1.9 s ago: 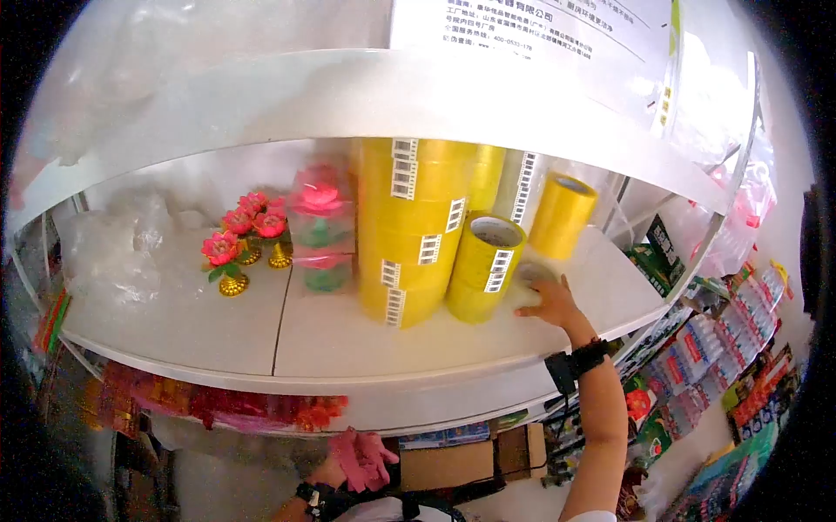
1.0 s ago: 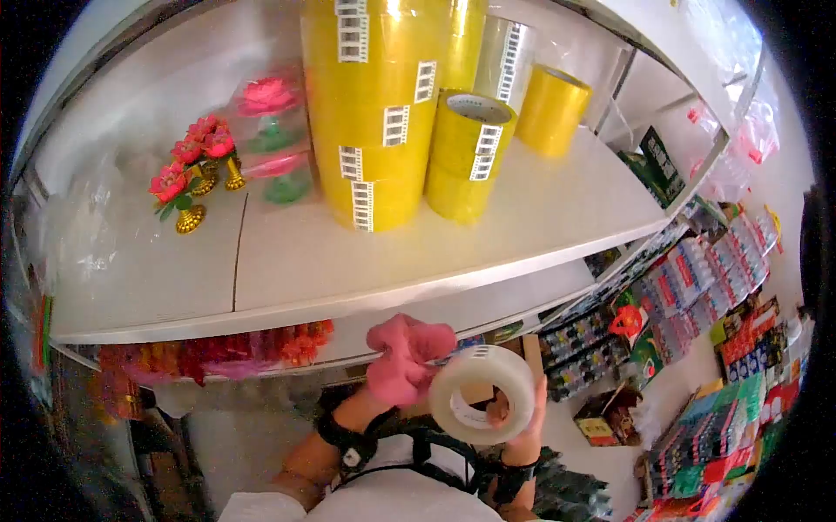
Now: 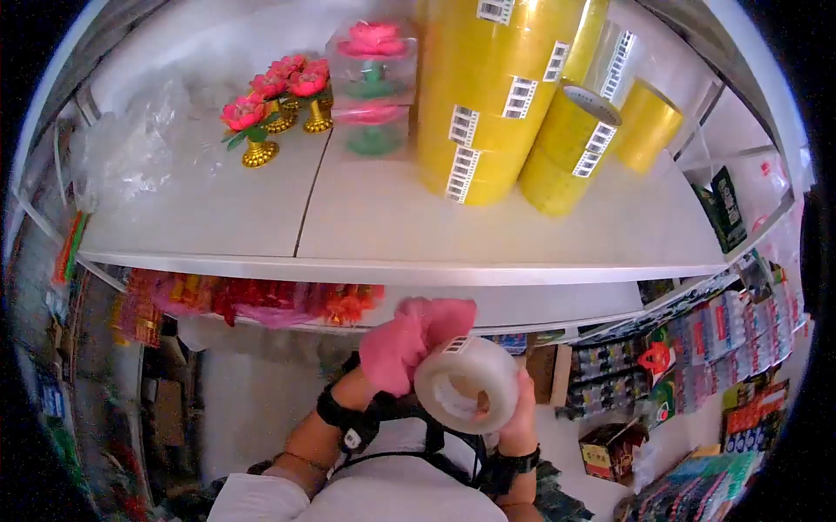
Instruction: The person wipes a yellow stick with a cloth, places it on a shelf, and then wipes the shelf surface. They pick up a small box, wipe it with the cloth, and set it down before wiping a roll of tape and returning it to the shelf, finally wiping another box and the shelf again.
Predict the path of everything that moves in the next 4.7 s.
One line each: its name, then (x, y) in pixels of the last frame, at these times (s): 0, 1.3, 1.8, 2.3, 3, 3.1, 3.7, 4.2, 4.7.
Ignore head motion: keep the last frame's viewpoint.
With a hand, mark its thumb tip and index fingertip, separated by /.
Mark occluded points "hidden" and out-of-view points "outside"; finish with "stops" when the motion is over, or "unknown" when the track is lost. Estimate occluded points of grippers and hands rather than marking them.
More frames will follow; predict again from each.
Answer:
clear tape roll: (466, 384) (454, 357) (471, 360) (491, 342) (461, 383) (461, 384) (482, 380) (483, 346) (439, 380)
pink cloth: (410, 339) (385, 353) (407, 357) (440, 352) (405, 375) (404, 372) (437, 358) (429, 353) (398, 344)
left hand: (438, 349)/(451, 332) (420, 342)/(414, 327) (434, 331)/(431, 315) (468, 348)/(469, 334) (450, 364)/(455, 344) (447, 362)/(452, 340) (480, 361)/(485, 338) (459, 351)/(454, 327) (429, 347)/(436, 324)
right hand: (522, 370)/(491, 364) (507, 354)/(492, 339) (476, 359)/(478, 345) (468, 356)/(454, 360) (483, 369)/(488, 341) (485, 374)/(489, 346) (492, 376)/(500, 340) (475, 353)/(491, 325) (494, 361)/(469, 341)

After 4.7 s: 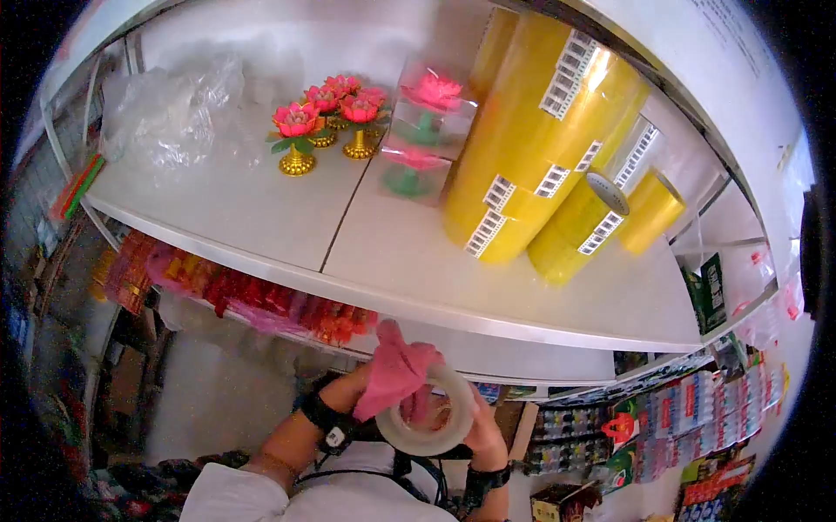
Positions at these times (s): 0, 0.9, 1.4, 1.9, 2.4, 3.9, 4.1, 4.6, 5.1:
clear tape roll: (426, 410) (460, 383) (560, 412) (647, 289) (623, 274) stops
pink cloth: (396, 371) (407, 403) (383, 392) (384, 397) (342, 384) (341, 248) (344, 262) (378, 254) (382, 258)
left hand: (424, 378)/(434, 359) (433, 411)/(440, 385) (376, 385)/(387, 388) (387, 371)/(398, 383) (346, 362)/(369, 379) (342, 265)/(340, 260) (366, 290)/(369, 286) (384, 287)/(402, 262) (349, 262)/(354, 238)
right hand: (479, 400)/(457, 380) (481, 399)/(500, 378) (578, 437)/(595, 409) (679, 285)/(664, 268) (626, 282)/(643, 257) (614, 326)/(623, 312) (573, 351)/(581, 333) (439, 322)/(434, 296) (466, 267)/(462, 240)

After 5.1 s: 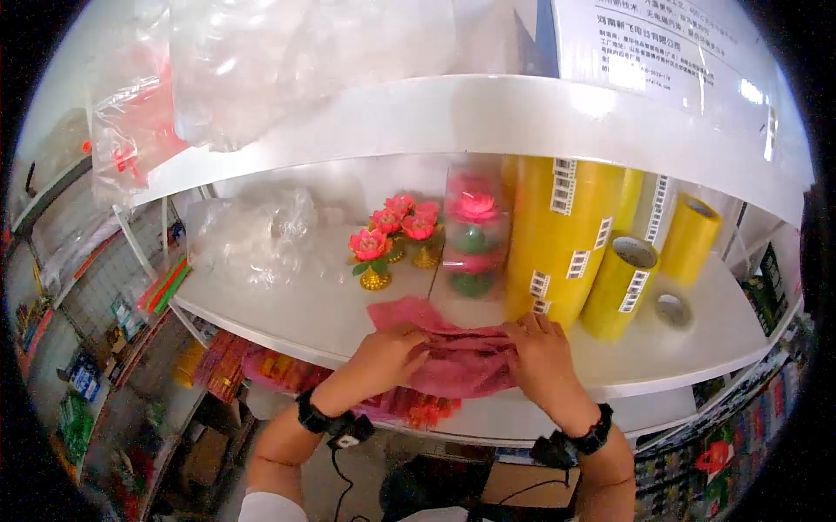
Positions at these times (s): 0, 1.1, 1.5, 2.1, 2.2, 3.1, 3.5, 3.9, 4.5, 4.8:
pink cloth: (451, 352) (404, 328) (509, 354) (658, 356) (647, 359) (614, 371) (710, 353) (730, 333) (720, 344) (692, 356)
left hand: (426, 358)/(427, 339) (390, 347)/(390, 323) (510, 394)/(512, 364) (672, 383)/(676, 364) (662, 387)/(665, 372) (610, 398)/(627, 379) (717, 378)/(727, 358) (743, 360)/(749, 339) (723, 375)/(731, 355) (680, 389)/(696, 366)
right hand: (517, 349)/(511, 329) (373, 356)/(405, 323) (507, 395)/(526, 370) (688, 361)/(690, 359) (680, 366)/(681, 361) (625, 392)/(635, 375) (726, 362)/(735, 349) (745, 353)/(754, 338) (725, 365)/(738, 350) (686, 373)/(703, 362)

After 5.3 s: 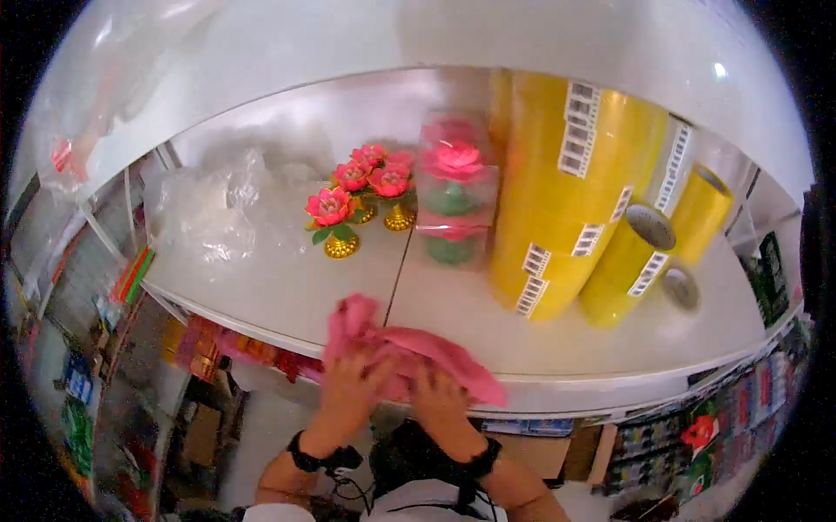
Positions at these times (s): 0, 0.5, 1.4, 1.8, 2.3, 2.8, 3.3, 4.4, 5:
pink cloth: (408, 355) (413, 382) (538, 398) (526, 395) (526, 403) (533, 399) (570, 393) (642, 381) (652, 387)
left hand: (381, 383)/(395, 359) (384, 422)/(387, 401) (494, 414)/(511, 397) (490, 400)/(502, 385) (487, 367)/(487, 365) (503, 424)/(519, 400) (542, 419)/(558, 383) (634, 394)/(644, 360) (655, 386)/(661, 354)
right hand: (420, 388)/(423, 364) (424, 406)/(424, 389) (544, 422)/(554, 413) (510, 420)/(510, 421) (548, 423)/(548, 427) (521, 411)/(538, 400) (564, 401)/(577, 391) (646, 386)/(663, 376) (656, 374)/(668, 367)

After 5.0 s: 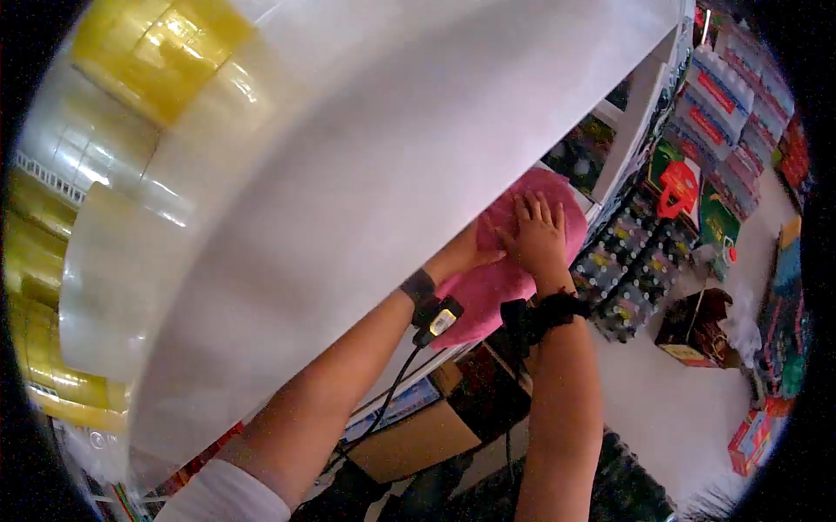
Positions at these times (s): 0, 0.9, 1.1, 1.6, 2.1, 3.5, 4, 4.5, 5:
pink cloth: (509, 254) (509, 237) (515, 226) (489, 232) (412, 318) (487, 250) (490, 257) (463, 297) (408, 341)
left hand: (506, 256)/(478, 194) (497, 233)/(480, 177) (492, 227)/(477, 177) (476, 254)/(459, 199) (400, 358)/(396, 318) unknown
right hand: (500, 229)/(519, 197) (502, 210)/(518, 182) (500, 228)/(519, 205) (501, 242)/(514, 219) (405, 363)/(414, 338) (420, 236)/(429, 205) (422, 251)/(432, 220) (408, 336)/(421, 288) (391, 397)/(404, 368)

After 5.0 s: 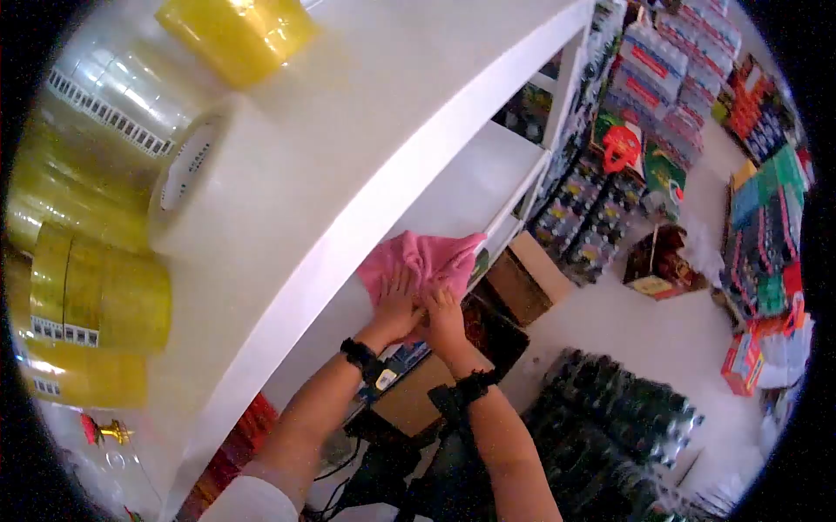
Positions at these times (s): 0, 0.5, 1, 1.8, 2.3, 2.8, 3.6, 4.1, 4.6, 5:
pink cloth: (421, 270) (384, 455) (328, 456) (316, 458) (309, 466) (312, 464) (281, 445) (307, 480) (270, 437) (260, 478)
blue and white box: (388, 375) (388, 375) (388, 375) (390, 377) (386, 379) (390, 378) (367, 429) (316, 449) (317, 485) (343, 481)
left hand: (423, 307)/(414, 268) (375, 440)/(377, 436) (305, 445)/(313, 438) (294, 452)/(300, 444) (291, 462)/(293, 452) (293, 460)/(295, 452) (235, 432)/(252, 413) outside/(349, 506) (281, 450)/(270, 420) (217, 456)/(246, 437)
right hand: (415, 320)/(423, 290) (389, 439)/(386, 417) (417, 358)/(420, 356) (406, 376)/(404, 376) (377, 389)/(380, 381) (392, 379)/(398, 374) (410, 464)/(403, 421) (356, 493)/(356, 457) (353, 508)/(342, 476) (373, 485)/(369, 460)

